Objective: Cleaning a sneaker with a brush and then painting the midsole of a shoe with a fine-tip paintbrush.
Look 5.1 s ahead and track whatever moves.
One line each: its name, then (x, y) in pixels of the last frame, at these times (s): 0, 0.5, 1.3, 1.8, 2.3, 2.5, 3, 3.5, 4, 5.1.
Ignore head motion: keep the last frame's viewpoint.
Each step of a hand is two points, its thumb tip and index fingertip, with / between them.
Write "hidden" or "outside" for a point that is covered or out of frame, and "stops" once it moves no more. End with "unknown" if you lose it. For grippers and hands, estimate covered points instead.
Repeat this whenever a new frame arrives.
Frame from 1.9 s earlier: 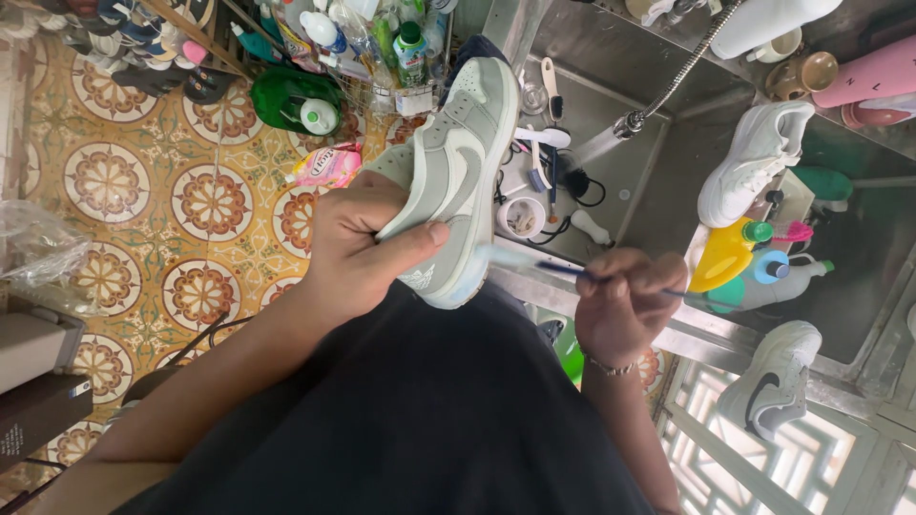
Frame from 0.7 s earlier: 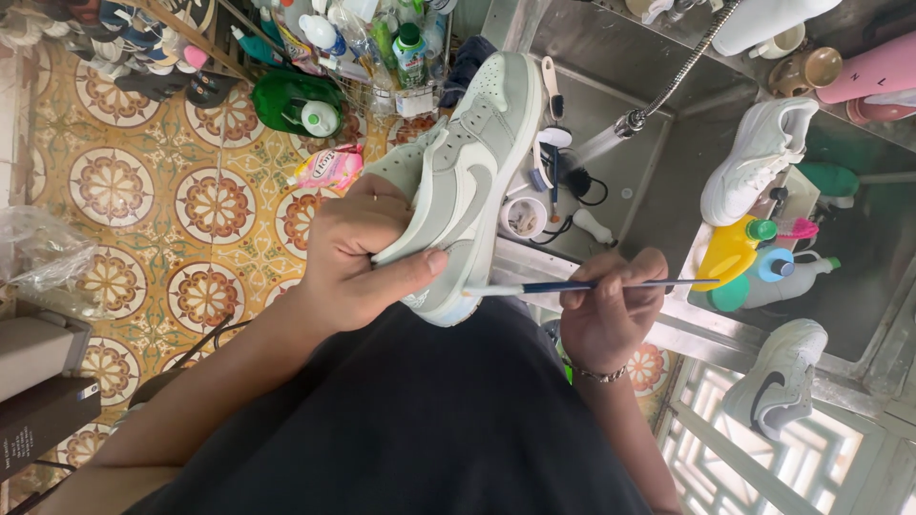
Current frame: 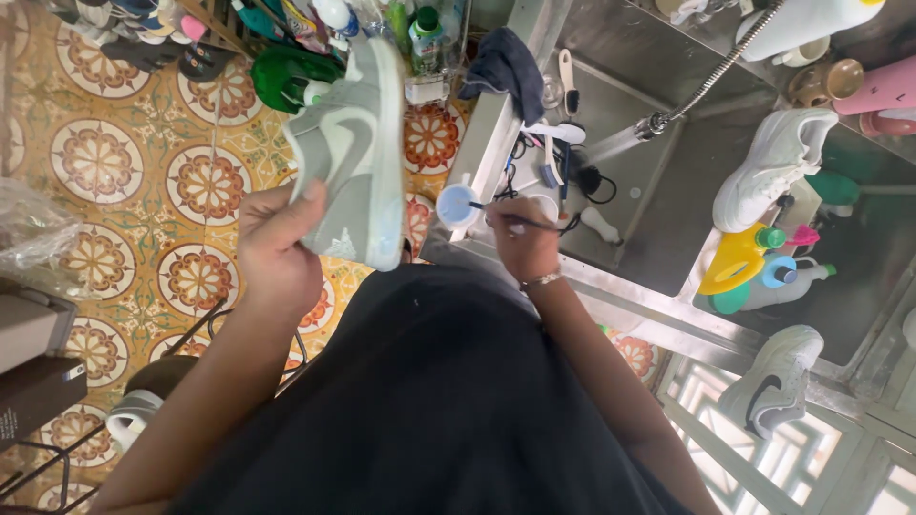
grey and white low-top sneaker: (351, 154) (363, 160) (518, 195) (544, 219) (546, 226) (547, 225) (540, 227) (526, 219) (532, 220) (533, 224)
long blue-handled paintbrush: (515, 217) (520, 213) (623, 244) (647, 280) (637, 308) (646, 299) (654, 307) (639, 324) (647, 291) (681, 305)
left hand: (314, 192)/(335, 210) (332, 193)/(334, 222) (459, 249)/(408, 266) (479, 269)/(424, 287) (479, 279)/(428, 294) (481, 282)/(430, 298) (473, 284)/(418, 295) (460, 276)/(404, 287) stops
right hand: (496, 206)/(503, 206) (499, 205)/(508, 212) (644, 247)/(645, 252) (658, 286)/(675, 290) (662, 306)/(683, 311) (657, 307)/(683, 311) (676, 300)/(696, 306) (664, 325)/(684, 320) (670, 292)/(688, 301) (692, 301)/(720, 308)

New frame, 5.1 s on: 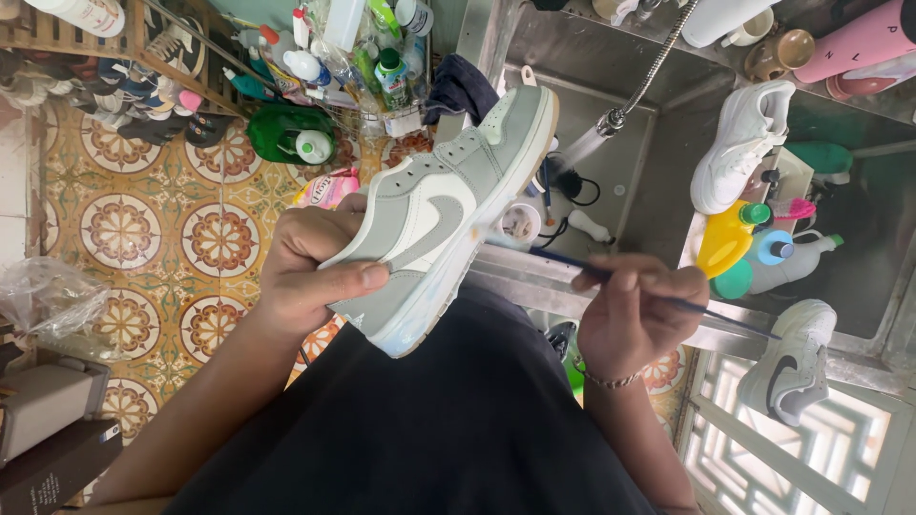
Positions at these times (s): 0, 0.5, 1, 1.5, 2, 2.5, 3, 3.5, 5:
grey and white low-top sneaker: (441, 217) (371, 178) (277, 198) (288, 181) (390, 178) (446, 203) (454, 206) (457, 215) (455, 223)
long blue-handled paintbrush: (618, 280) (608, 232) (450, 232) (497, 210) (595, 215) (637, 220) (647, 231) (650, 253) (679, 247)
left hand: (375, 275)/(324, 292) (310, 196)/(340, 179) (243, 205)/(253, 186) (291, 222)/(279, 187) (362, 206)/(356, 186) (404, 234)/(396, 211) (409, 238)/(402, 206) (410, 245)/(404, 213) (397, 259)/(388, 237)
right hand: (628, 276)/(654, 278) (594, 213)/(608, 223) (434, 226)/(435, 227) (484, 201)/(496, 209) (607, 208)/(614, 211) (652, 223)/(668, 226) (655, 239)/(677, 245) (655, 255)/(681, 262) (706, 248)/(712, 253)

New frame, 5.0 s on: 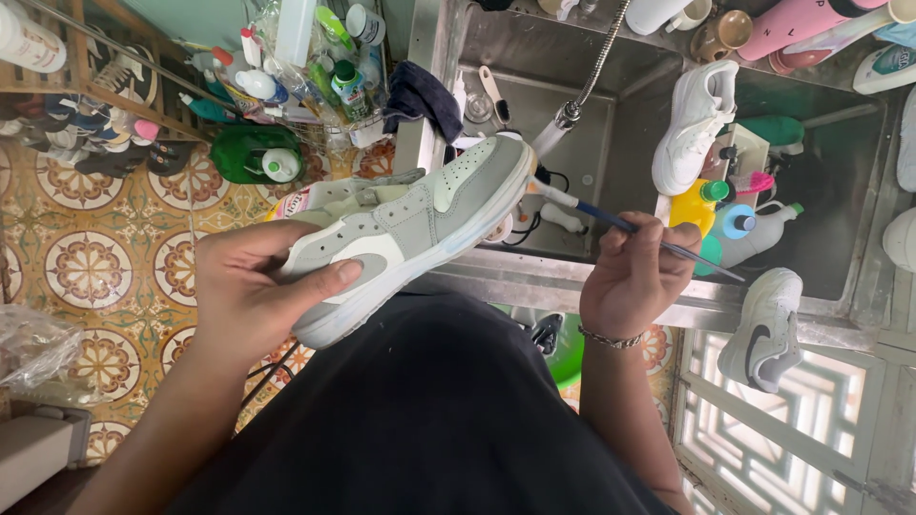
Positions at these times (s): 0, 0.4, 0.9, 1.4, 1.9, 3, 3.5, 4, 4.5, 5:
grey and white low-top sneaker: (408, 229) (408, 239) (403, 239) (336, 172) (297, 189) (388, 218) (393, 220) (387, 218) stops
long blue-handled paintbrush: (634, 230) (645, 222) (645, 235) (494, 222) (444, 222) (625, 278) (629, 279) (635, 290) (608, 324) (614, 314)
left hand: (352, 270)/(342, 249) (351, 279)/(338, 251) (348, 280)/(337, 257) (306, 233)/(289, 229) (272, 261)/(284, 259) (359, 269)/(372, 274) (366, 277)/(373, 281) (357, 276)/(367, 284) (353, 272)/(354, 283) (350, 274)/(352, 283)
right hand: (659, 229)/(665, 233) (669, 220)/(678, 225) (668, 223)/(678, 227) (472, 217)/(482, 215) (421, 225)/(430, 223) (624, 275)/(658, 280) (607, 272)/(638, 284) (614, 274)/(646, 286) (595, 310)/(625, 319) (615, 299)/(647, 310)

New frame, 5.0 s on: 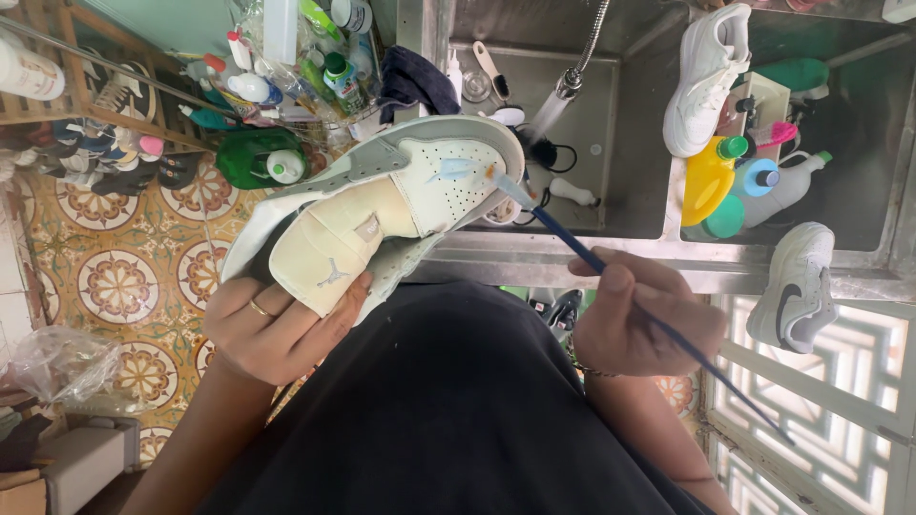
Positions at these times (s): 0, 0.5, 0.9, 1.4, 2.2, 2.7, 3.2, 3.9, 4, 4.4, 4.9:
grey and white low-top sneaker: (375, 209) (373, 207) (374, 202) (370, 199) (372, 197) (370, 200) (372, 202) (263, 195) (265, 197) (285, 206) (353, 217)
long blue-handled paintbrush: (623, 290) (585, 310) (579, 294) (566, 317) (570, 318) (575, 315) (585, 314) (439, 222) (427, 227) (465, 208) (605, 189)
left hand: (348, 274)/(351, 283) (350, 265)/(349, 279) (350, 267)/(351, 278) (348, 262)/(349, 272) (350, 267)/(348, 276) (347, 269)/(353, 273) (348, 272)/(351, 275) (247, 222)/(234, 192) (245, 226)/(237, 194) (247, 214)/(265, 205) (305, 261)/(295, 243)
right hand: (622, 275)/(658, 284) (580, 291)/(610, 314) (569, 277)/(592, 296) (554, 290)/(580, 311) (549, 305)/(580, 320) (560, 296)/(580, 313) (572, 295)/(602, 314) (415, 222)/(423, 219) (411, 229)/(413, 225) (447, 205)/(461, 208) (643, 193)/(642, 189)

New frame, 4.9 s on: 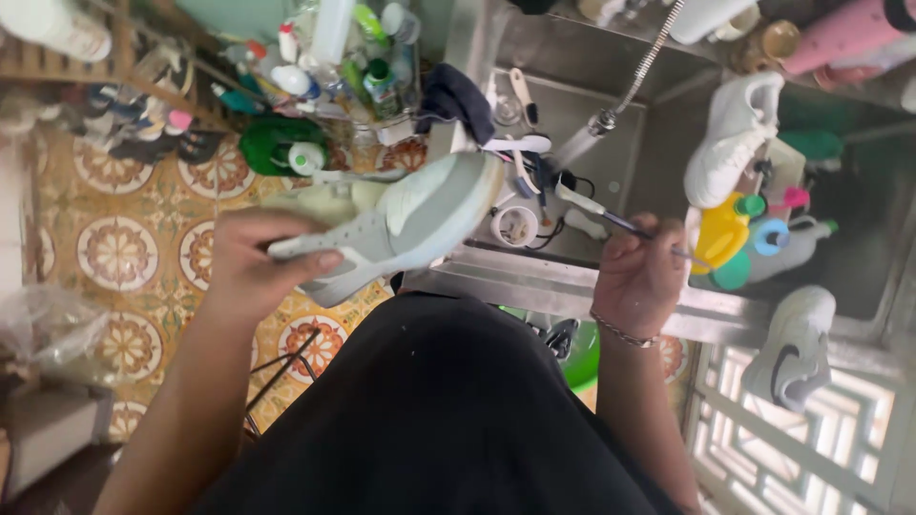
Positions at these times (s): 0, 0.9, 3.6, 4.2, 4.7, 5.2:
grey and white low-top sneaker: (386, 222) (430, 269) (349, 308) (420, 304) (404, 297) (362, 193)
long blue-handled paintbrush: (630, 229) (663, 292) (684, 263) (693, 221) (687, 241) (676, 241)
left hand: (334, 258)/(327, 239) (371, 319)/(374, 304) (247, 407)/(264, 395) (411, 350)/(454, 335) (389, 350)/(407, 340) (337, 257)/(342, 238)
right hand: (666, 239)/(666, 234) (702, 292)/(709, 289) (713, 238)/(714, 246) (616, 291)/(579, 261) (619, 305)/(589, 281) (682, 221)/(667, 170)

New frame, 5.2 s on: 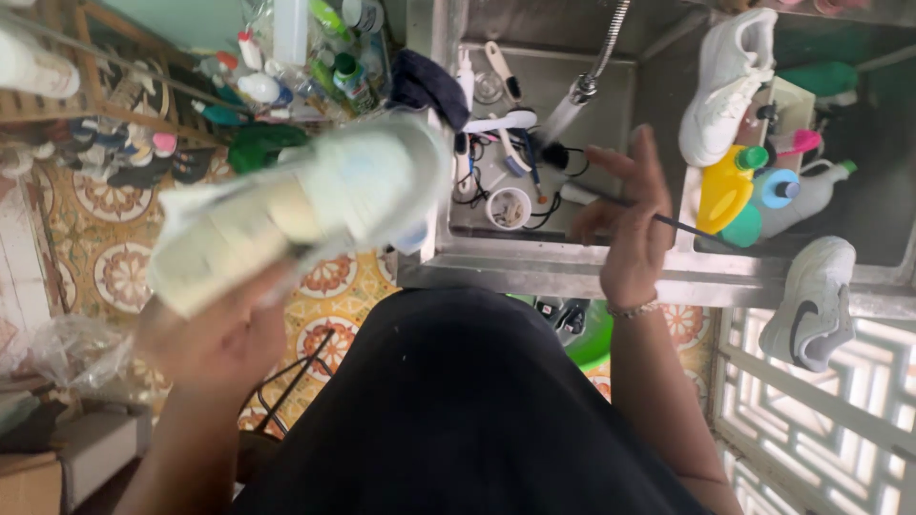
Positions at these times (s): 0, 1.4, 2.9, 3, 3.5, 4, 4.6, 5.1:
grey and white low-top sneaker: (301, 207) (293, 204) (362, 324) (363, 327) (356, 313) (359, 289) (311, 262) (311, 273)
long blue-handled paintbrush: (651, 215) (552, 195) (584, 260) (581, 248) (606, 291) (639, 248) (644, 280) (622, 269)
left hand: (284, 278)/(284, 259) (292, 272)/(259, 281) (326, 368)/(305, 369) (329, 369)/(307, 371) (327, 356)/(301, 358) (326, 337)/(309, 338) (298, 324)/(321, 316) (286, 328)/(314, 330)
right hand: (653, 193)/(636, 137) (562, 182)/(556, 170) (633, 224)/(606, 184) (626, 218)/(601, 181) (663, 271)/(642, 222) (696, 253)/(689, 218) (661, 283)/(693, 236) (624, 267)/(636, 204)

